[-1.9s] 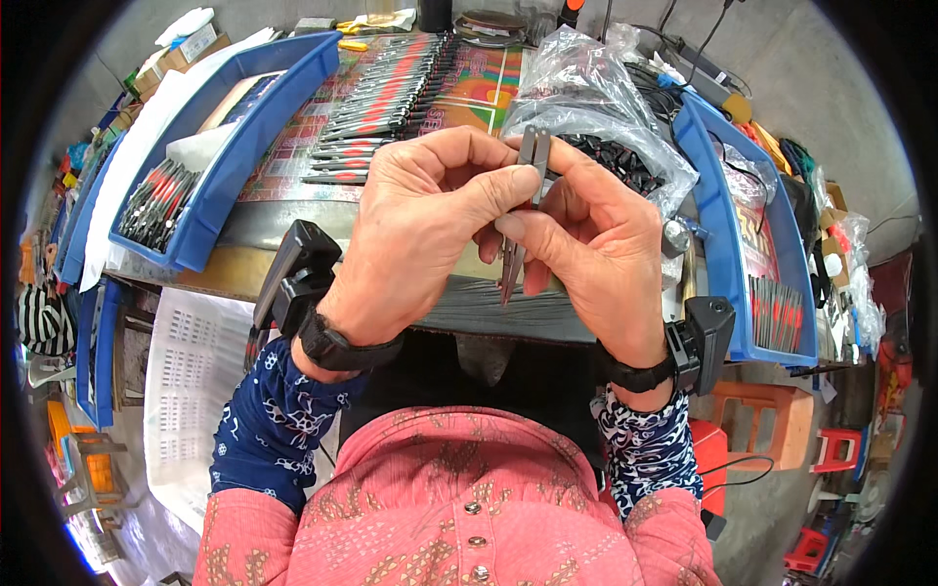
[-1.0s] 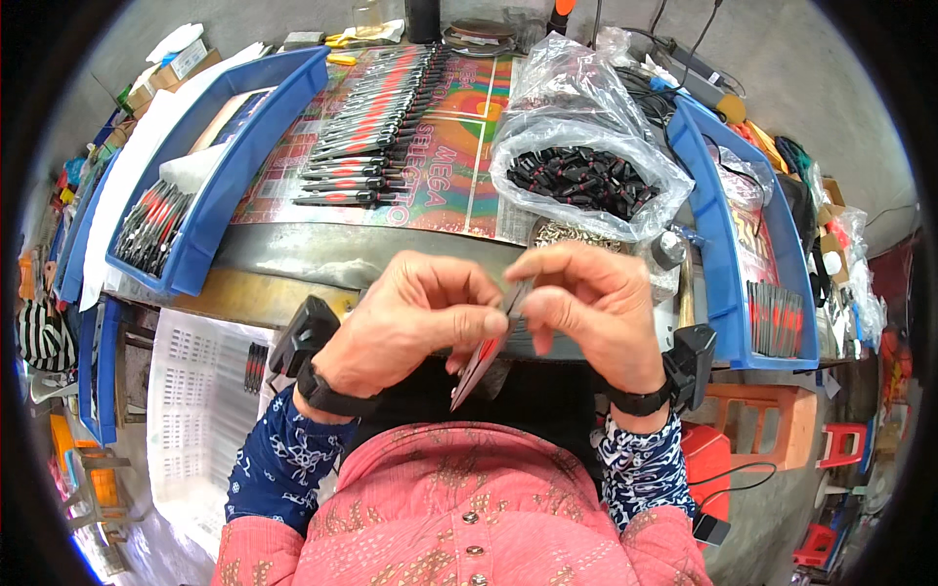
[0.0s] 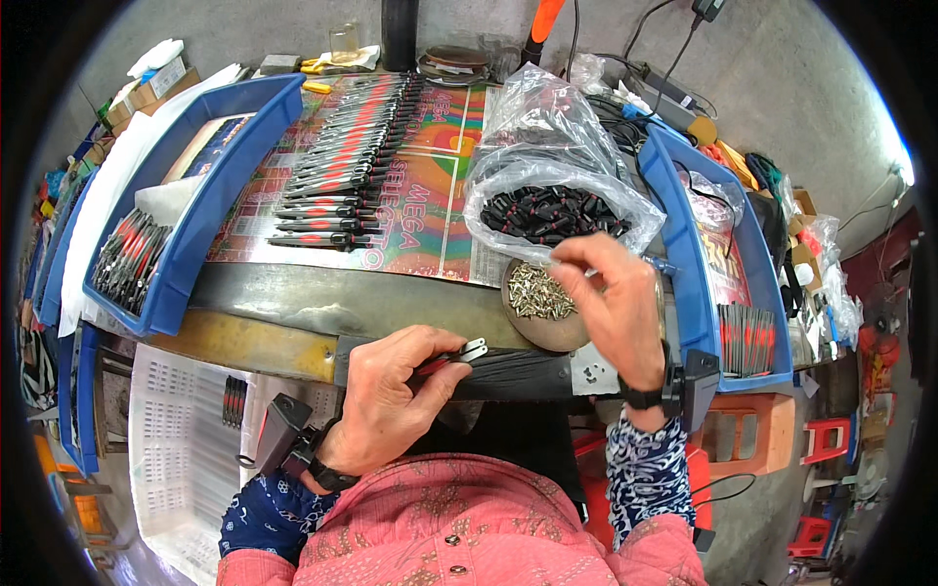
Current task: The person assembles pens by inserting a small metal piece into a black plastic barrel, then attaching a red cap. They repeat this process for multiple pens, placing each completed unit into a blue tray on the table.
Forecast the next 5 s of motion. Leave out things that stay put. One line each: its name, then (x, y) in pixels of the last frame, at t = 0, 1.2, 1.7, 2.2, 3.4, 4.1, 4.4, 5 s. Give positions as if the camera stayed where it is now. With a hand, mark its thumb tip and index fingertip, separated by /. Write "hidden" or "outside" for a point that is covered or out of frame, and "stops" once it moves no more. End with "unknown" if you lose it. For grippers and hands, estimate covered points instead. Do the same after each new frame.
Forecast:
pair of red and grey compass legs: (444, 360) (426, 369) (447, 406) (454, 418) (449, 430) (448, 440) (453, 441) (456, 435)
black plastic cap with red ring: hidden (570, 235) (517, 381) (511, 395) (488, 420) (485, 430) (485, 434) (492, 428)
left hand: (460, 368)/(457, 345) (442, 376)/(438, 353) (462, 414)/(461, 390) (467, 426)/(468, 405) (465, 435)/(469, 415) stops
right hand: (556, 271)/(558, 260) (558, 238)/(561, 219) (515, 389)/(515, 363) (509, 402)/(505, 380) (488, 432)/(482, 408) (486, 433)/(483, 413) (489, 445)/(487, 422) (495, 432)/(489, 408)

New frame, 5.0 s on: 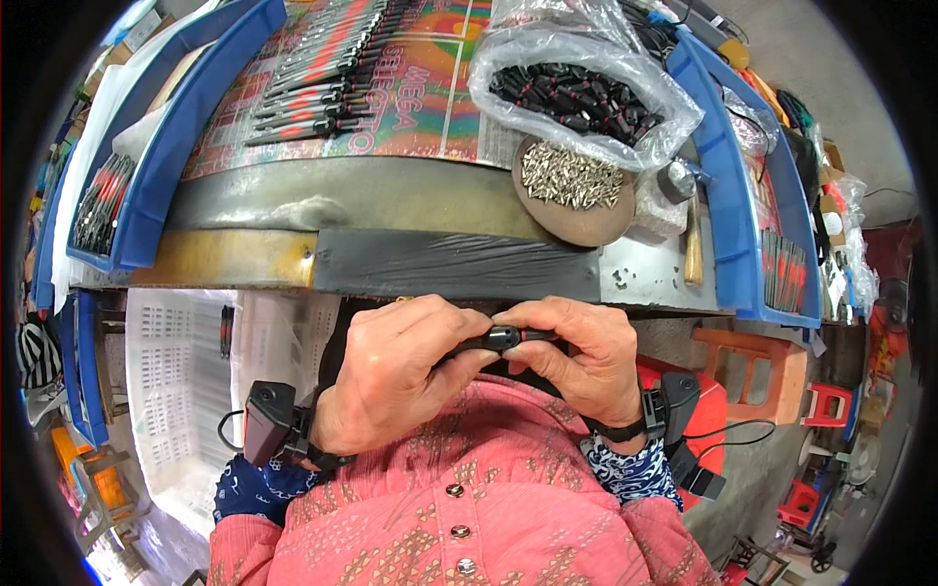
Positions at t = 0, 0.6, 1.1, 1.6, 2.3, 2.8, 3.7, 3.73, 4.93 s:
pair of red and grey compass legs: (460, 347) (454, 319) (441, 305) (442, 314) (457, 334) (467, 338) hidden hidden hidden
black plastic cap with red ring: (504, 338) (504, 307) (488, 291) (490, 299) (498, 319) stops
small silver screw: hidden hidden hidden (569, 229) (514, 305) (499, 312) stops
left hand: (479, 350)/(480, 327) (475, 322)/(479, 297) (463, 308)/(464, 281) (466, 320)/(463, 292) (474, 342)/(470, 313) (475, 343)/(475, 316) (470, 341)/(475, 311) (469, 341)/(475, 311) (473, 331)/(480, 313)
right hand: (507, 343)/(501, 314) (572, 274)/(570, 246) (562, 240)/(582, 203) (569, 246)/(578, 221) (522, 309)/(532, 295) (508, 317)/(512, 303) (504, 317)/(512, 307) (504, 317)/(513, 307) (505, 306)/(504, 298)

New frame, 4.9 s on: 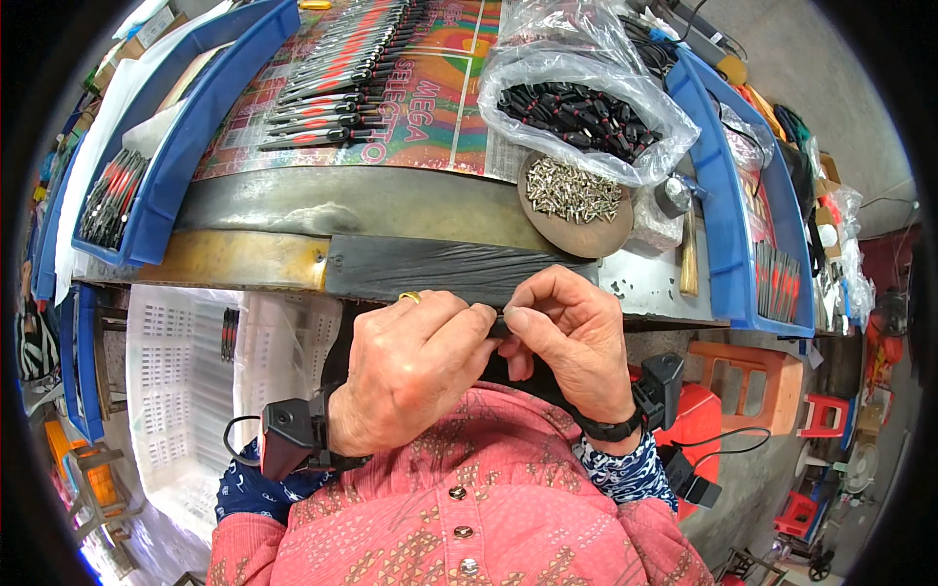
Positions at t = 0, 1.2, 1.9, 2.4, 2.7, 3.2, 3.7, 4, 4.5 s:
pair of red and grey compass legs: hidden (457, 304) (446, 319) (454, 333) (456, 334) (460, 332) (460, 329) hidden hidden
black plastic cap with red ring: (498, 324) (487, 294) (492, 306) (494, 316) (493, 316) (490, 311) (494, 309) (497, 312) (487, 313)
small silver screw: hidden hidden (560, 265) (525, 291) (502, 308) (497, 310) (500, 306) (503, 306) hidden
left hand: (478, 336)/(486, 319) (465, 308)/(466, 285) (470, 327)/(462, 304) (475, 338)/(469, 314) (476, 339)/(471, 314) (476, 332)/(473, 311) (475, 329)/(469, 310) (472, 332)/(473, 310) (473, 327)/(476, 305)
right hand: (510, 313)/(508, 305) (556, 248)/(583, 216) (567, 270)/(576, 264) unknown

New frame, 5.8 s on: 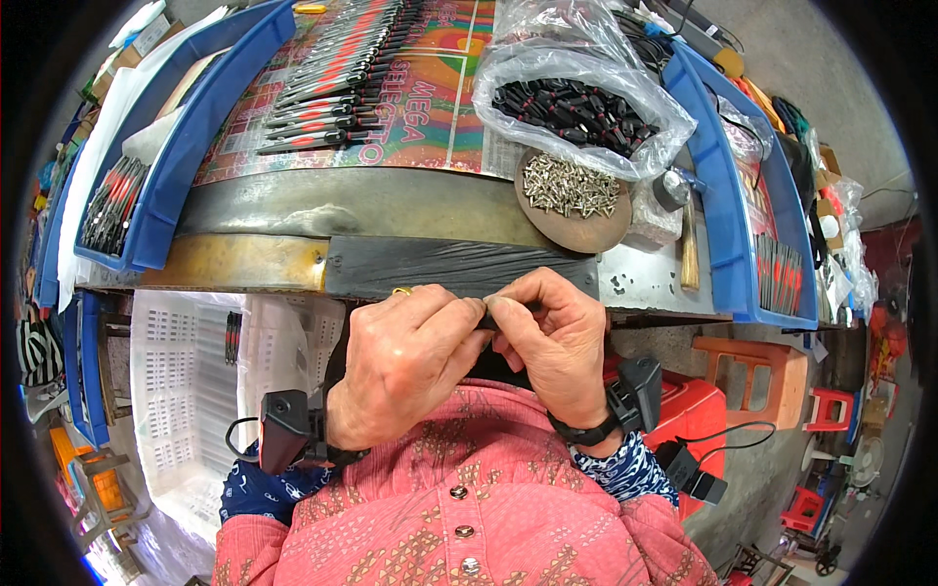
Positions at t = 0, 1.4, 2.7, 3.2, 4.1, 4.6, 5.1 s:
right hand: (492, 300)/(490, 305) (499, 295)/(495, 306) (500, 304)/(497, 311) (499, 304)/(495, 310) (514, 297)/(498, 301) (505, 302)/(494, 307) (501, 303)/(491, 306)

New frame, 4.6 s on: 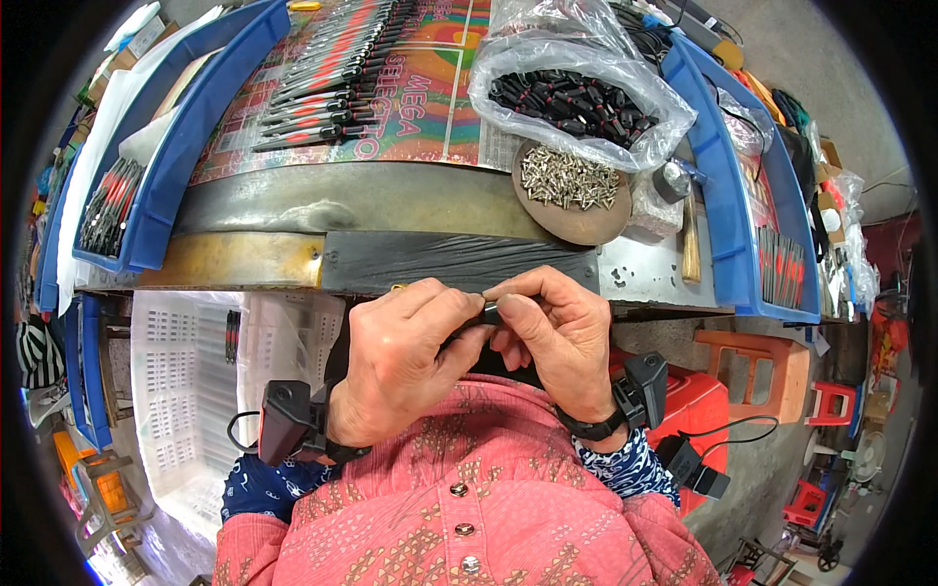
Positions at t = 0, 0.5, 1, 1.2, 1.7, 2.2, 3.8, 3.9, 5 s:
pair of red and grey compass legs: (453, 335) hidden hidden hidden (356, 203) (312, 99) hidden hidden hidden
black plastic cap with red ring: (491, 312) (488, 313) (489, 312) (490, 314) (400, 186) (338, 95) hidden hidden hidden
left hand: (475, 325)/(474, 310) (473, 324)/(475, 305) (475, 326)/(477, 304) (477, 327)/(478, 306) (381, 209)/(373, 180) (315, 113)/(321, 88) (197, 131)/(200, 124) (178, 139)/(181, 132) (144, 181)/(136, 180)
right hand: (504, 296)/(492, 301) (499, 297)/(490, 300) (502, 300)/(496, 301) (503, 299)/(497, 299) (544, 271)/(536, 259) (523, 279)/(523, 269) (539, 270)/(537, 265) (540, 269)/(537, 264) (582, 273)/(581, 269)

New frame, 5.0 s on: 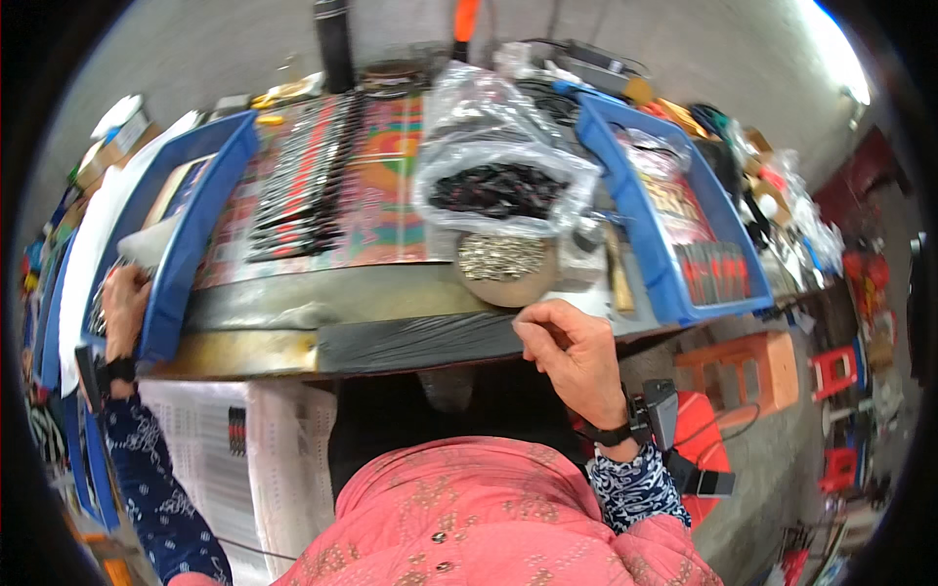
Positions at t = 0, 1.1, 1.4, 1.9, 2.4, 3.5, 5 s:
red and grey compass leg: hidden (121, 276) (149, 276) (248, 306) (390, 363) (448, 396) (434, 316)
red and grey compass leg: hidden (674, 268) (682, 267) (688, 277) (614, 309) (462, 394) (450, 324)
left hand: (145, 281)/(137, 278) (113, 280)/(111, 265) (152, 279)/(149, 259) (252, 314)/(249, 293) (394, 352)/(391, 336) (447, 380)/(448, 380) (439, 287)/(440, 294)
right hand: (522, 329)/(522, 326) (670, 255)/(664, 238) (672, 258)/(678, 237) (682, 263)/(689, 260) (596, 311)/(603, 309) (449, 406)/(440, 352) (434, 318)/(425, 276)

